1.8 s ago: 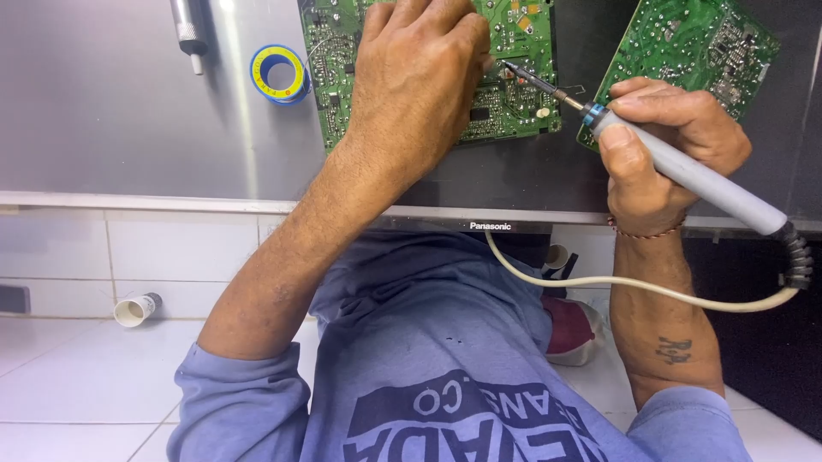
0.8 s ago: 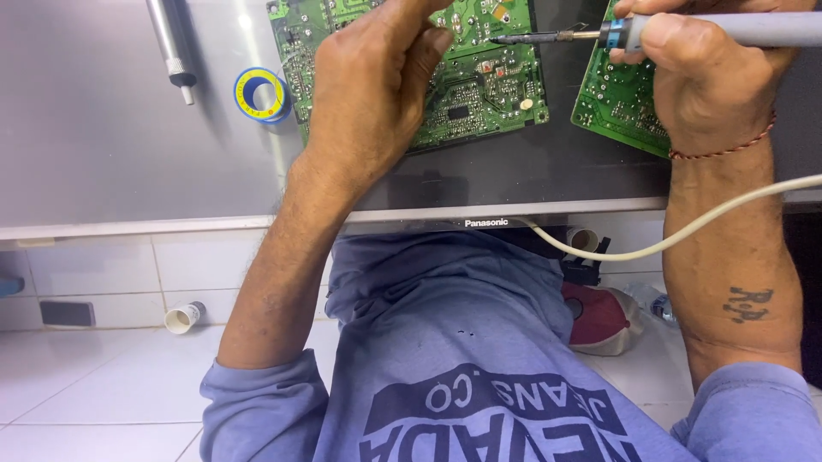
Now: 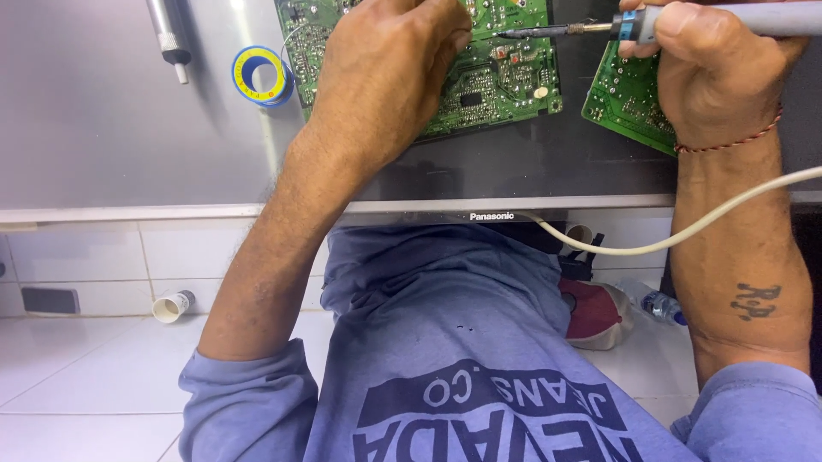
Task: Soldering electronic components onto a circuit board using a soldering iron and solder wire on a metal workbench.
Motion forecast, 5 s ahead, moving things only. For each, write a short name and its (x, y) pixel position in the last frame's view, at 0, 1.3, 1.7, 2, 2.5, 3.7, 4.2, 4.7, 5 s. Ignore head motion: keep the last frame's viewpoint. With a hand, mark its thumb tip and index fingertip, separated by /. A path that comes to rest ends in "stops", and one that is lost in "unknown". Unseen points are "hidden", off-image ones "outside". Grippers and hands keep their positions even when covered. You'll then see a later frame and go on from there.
left hand: (447, 35)/(451, 35) (419, 44)/(429, 59) (422, 44)/(432, 57) (430, 38)/(442, 39) (433, 32)/(446, 38) (442, 32)/(445, 37) (436, 36)/(447, 38) (435, 33)/(445, 36) (449, 28)/(446, 23)
right hand: (670, 21)/(656, 29) (654, 27)/(656, 10) (655, 27)/outside (653, 29)/(650, 22) (656, 26)/outside (655, 26)/outside (657, 28)/outside (652, 28)/(649, 16) (652, 29)/(644, 15)

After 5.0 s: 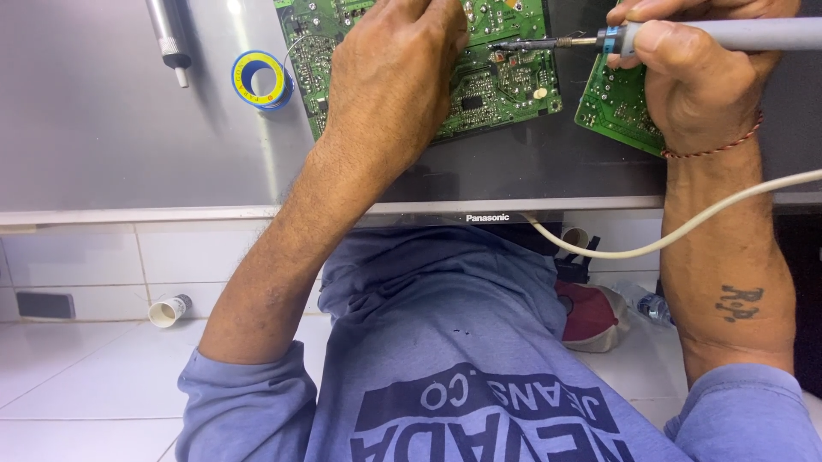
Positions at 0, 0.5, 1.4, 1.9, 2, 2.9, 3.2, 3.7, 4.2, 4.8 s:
grey soldering iron: (691, 37) (689, 37) (690, 35) (690, 35) (691, 37) (701, 33) (710, 34) (692, 40) stops
thin solder wire strand: (477, 47) (477, 48) (455, 9) (448, 11) (450, 12) (447, 9) outside (446, 11) stops
left hand: (448, 31)/(445, 27) (416, 65)/(445, 32) (431, 17)/(428, 19) (421, 19)/(416, 24) (419, 21)/(416, 23) (424, 16)/(419, 17) (417, 5)/(403, 15) (420, 13)/(399, 24) (422, 13)/(403, 28) (424, 21)/(406, 31)
right hand: (648, 33)/(639, 19) (649, 33)/(636, 21) (648, 32)/(636, 13) (647, 26)/(634, 14) (644, 30)/(633, 17) (657, 23)/(643, 8) (666, 27)/(649, 9) (643, 32)/(632, 22) stops

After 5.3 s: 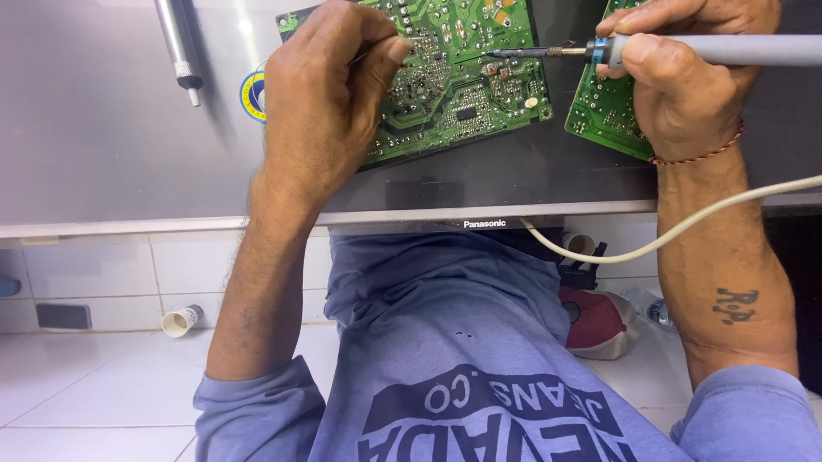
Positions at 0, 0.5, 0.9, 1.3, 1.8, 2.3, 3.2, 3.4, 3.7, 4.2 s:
grey soldering iron: (678, 50) (690, 69) (723, 117) (729, 64) (733, 36) (723, 27) (706, 11) (702, 14) (700, 20) (695, 19)
thin solder wire strand: (424, 37) (382, 54) (369, 69) (402, 38) (441, 1) outside (484, 5) stops
left hand: (402, 33)/(382, 52) (364, 66)/(347, 81) (360, 74)/(347, 82) outside/(318, 32) unknown
right hand: (631, 47)/(621, 27) (654, 55)/(653, 29) (688, 98)/(701, 75) (701, 52)/(710, 25) (702, 35)/(707, 4) unknown

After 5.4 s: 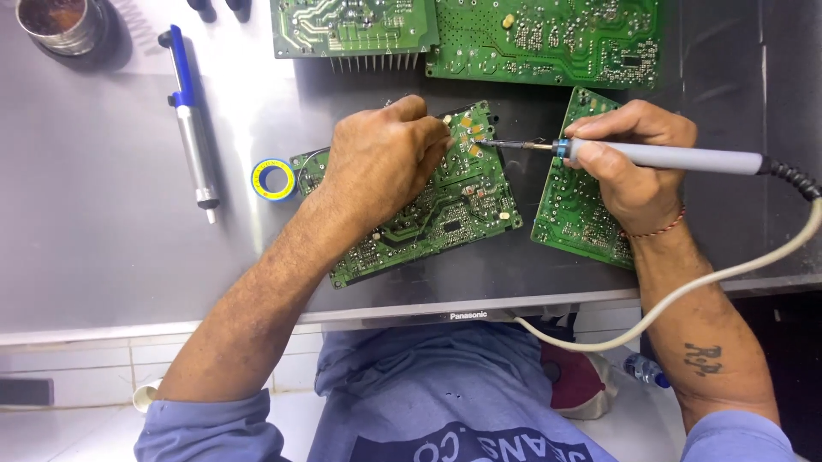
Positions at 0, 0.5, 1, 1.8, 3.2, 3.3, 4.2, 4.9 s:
grey soldering iron: (636, 155) (631, 148) (626, 146) (630, 135) stops
left hand: (449, 135)/(436, 141) (448, 130)/(440, 127) (451, 121)/(444, 120) (450, 120)/(443, 119) (450, 121)/(443, 120) stops
right hand: (581, 143)/(579, 132) (579, 136)/(576, 128) (575, 127)/(573, 122) (579, 127)/(577, 120) stops

